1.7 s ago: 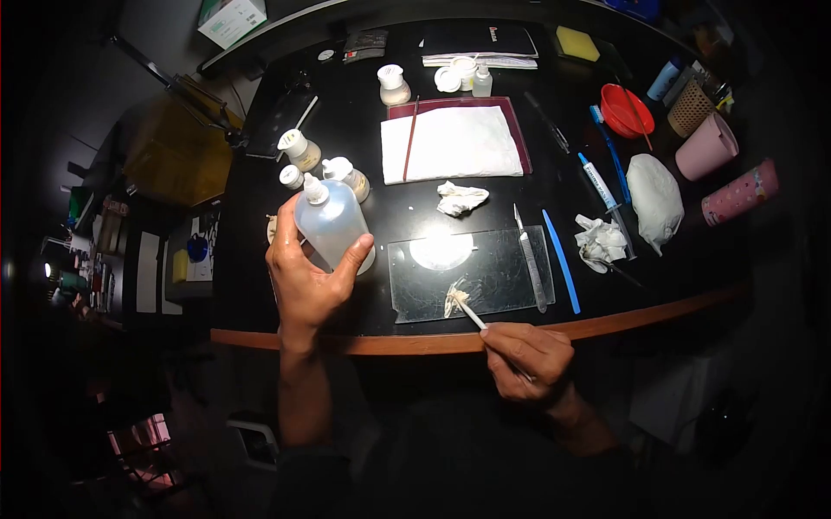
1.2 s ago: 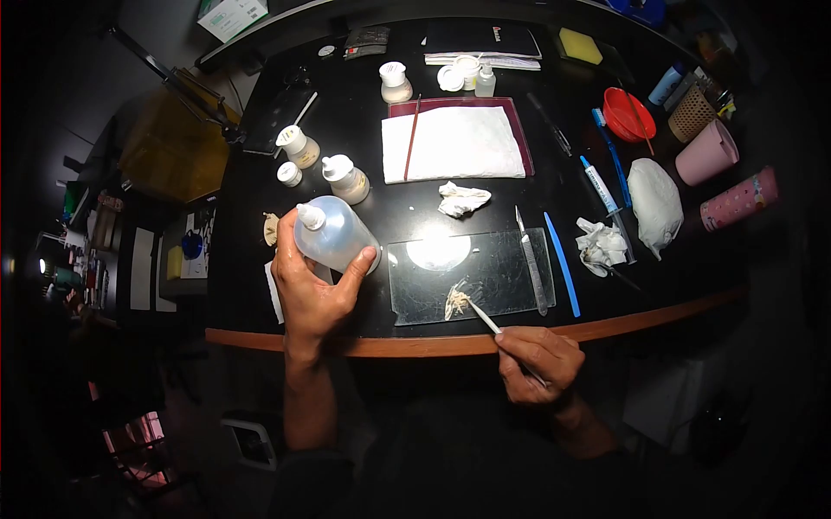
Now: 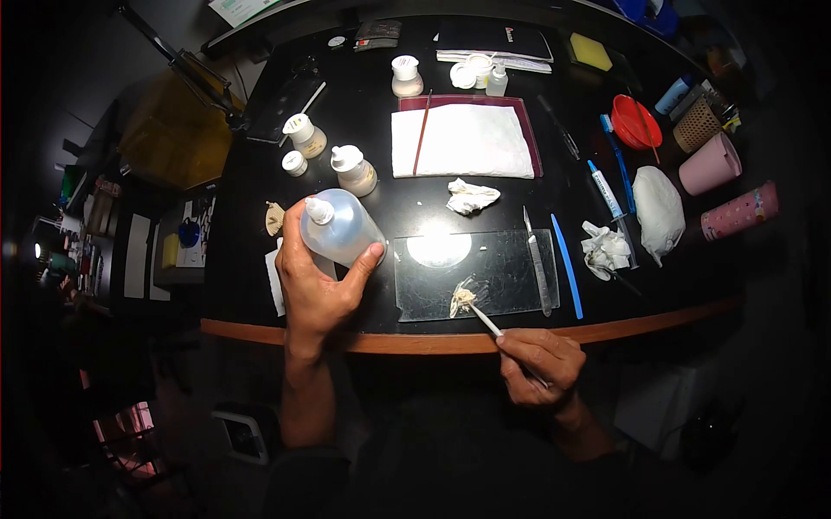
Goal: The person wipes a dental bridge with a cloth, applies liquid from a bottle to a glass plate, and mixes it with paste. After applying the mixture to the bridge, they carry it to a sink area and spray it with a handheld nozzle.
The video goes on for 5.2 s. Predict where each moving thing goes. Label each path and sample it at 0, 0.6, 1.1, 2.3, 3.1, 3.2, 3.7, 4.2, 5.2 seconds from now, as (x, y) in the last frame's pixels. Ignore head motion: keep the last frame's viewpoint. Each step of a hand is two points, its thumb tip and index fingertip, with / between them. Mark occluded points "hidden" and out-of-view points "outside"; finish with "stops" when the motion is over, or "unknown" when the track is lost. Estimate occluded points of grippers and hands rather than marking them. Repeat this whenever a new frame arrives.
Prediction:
translucent plastic squeeze bottle: (340, 228) (341, 230) (311, 243) (344, 218) stops
small white bottle cap: (339, 153) (339, 153) (339, 153) (339, 153) (339, 153) (339, 153) (315, 138) (262, 184) (269, 193)
left hand: (378, 246)/(328, 201) (379, 246)/(328, 204) (350, 253)/(293, 218) (284, 187)/(285, 159) (296, 157)/(297, 142) (300, 158)/(300, 141) (318, 145)/(317, 135) (268, 189)/(266, 171) (282, 202)/(270, 182)

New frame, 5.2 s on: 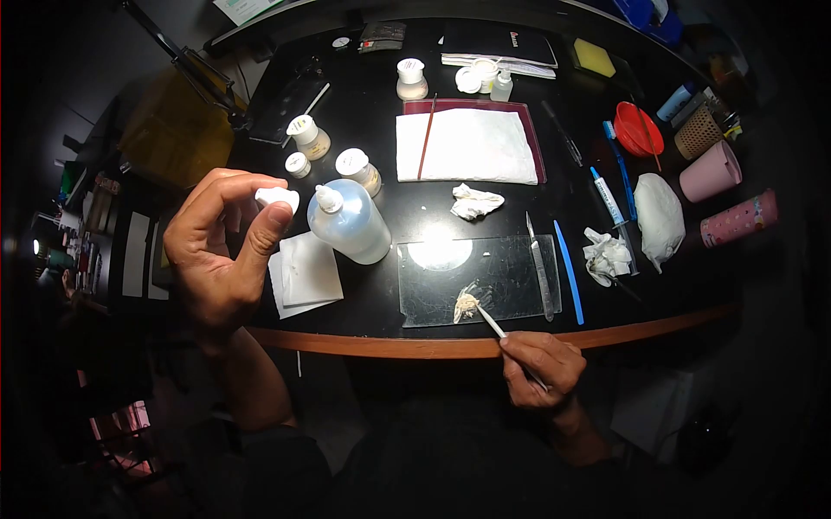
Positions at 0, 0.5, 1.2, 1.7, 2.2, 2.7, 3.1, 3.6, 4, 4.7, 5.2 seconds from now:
small white bottle cap: (277, 197) (281, 196) (280, 191) (289, 183) (283, 178) (322, 188) stops
left hand: (289, 206)/(278, 186) (293, 202)/(279, 190) (293, 195)/(280, 186) (287, 189)/(284, 180) (292, 184)/(286, 165) (334, 208)/(324, 173) (342, 203)/(328, 171) (331, 200)/(324, 178) (326, 196)/(324, 179) (312, 199)/(330, 179) (331, 197)/(324, 182)

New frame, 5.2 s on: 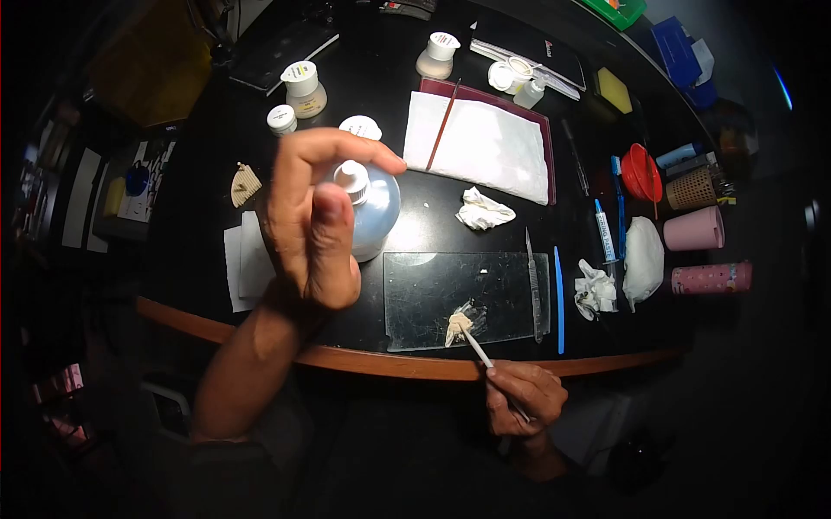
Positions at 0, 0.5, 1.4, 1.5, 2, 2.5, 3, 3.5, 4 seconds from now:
translucent plastic squeeze bottle: (365, 211) (364, 196) (353, 188) stops
white mixing spatula: (493, 370) (496, 373) (517, 361) (516, 359) (515, 361) (513, 357) (494, 367) stops
small white bottle cap: (349, 173) (348, 148) (347, 141) stops
left hand: (359, 183)/(346, 157) (366, 159)/(351, 143) (401, 336)/(406, 311) stops
right hand: (493, 378)/(492, 368) (495, 381)/(495, 373) (507, 355)/(514, 362) (507, 354)/(514, 360) (506, 356)/(513, 360) (507, 353)/(512, 358) (481, 373)/(490, 367) (485, 384)/(489, 376) (485, 382)/(485, 374)

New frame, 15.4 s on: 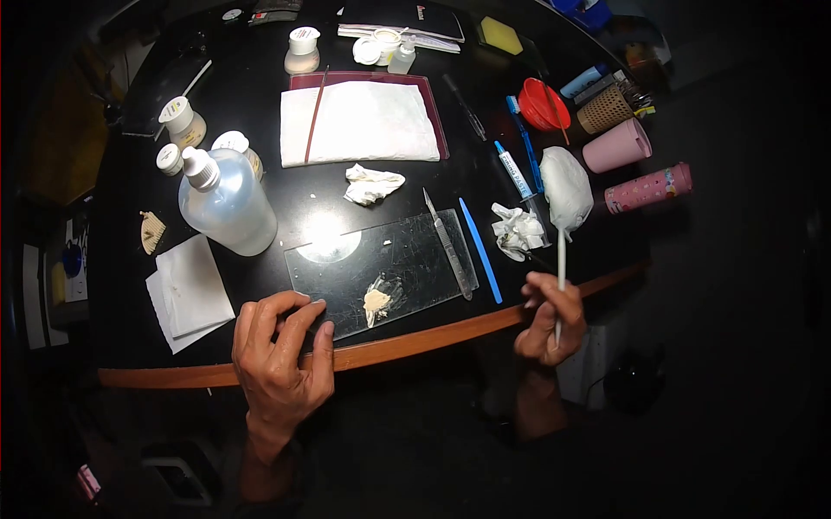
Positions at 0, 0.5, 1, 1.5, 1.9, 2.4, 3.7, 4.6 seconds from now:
white mixing spatula: (561, 282) (585, 256) (581, 258) (579, 265) (542, 291) (537, 220) (598, 268) (579, 268)
metal forceps holding a dental bridge: (539, 263) (539, 263) (541, 262) (523, 260) (469, 288) (441, 340) (483, 333) (475, 331)
crumpled white wiping tissue: (518, 230) (518, 230) (518, 230) (518, 230) (518, 230) (512, 231) (539, 293) (514, 295)
left hand: (321, 325)/(318, 307) (317, 328)/(316, 314) (321, 326)/(320, 312) (385, 272)/(388, 253) (458, 278)/(458, 256) (449, 271)/(465, 275) (508, 273)/(510, 282) (485, 273)/(499, 286)
right hand: (543, 303)/(545, 285) (550, 268)/(567, 256) (549, 266)/(564, 261) (533, 270)/(559, 275) (480, 308)/(517, 308) (520, 241)/(531, 234) (548, 290)/(582, 297) (539, 290)/(569, 299)

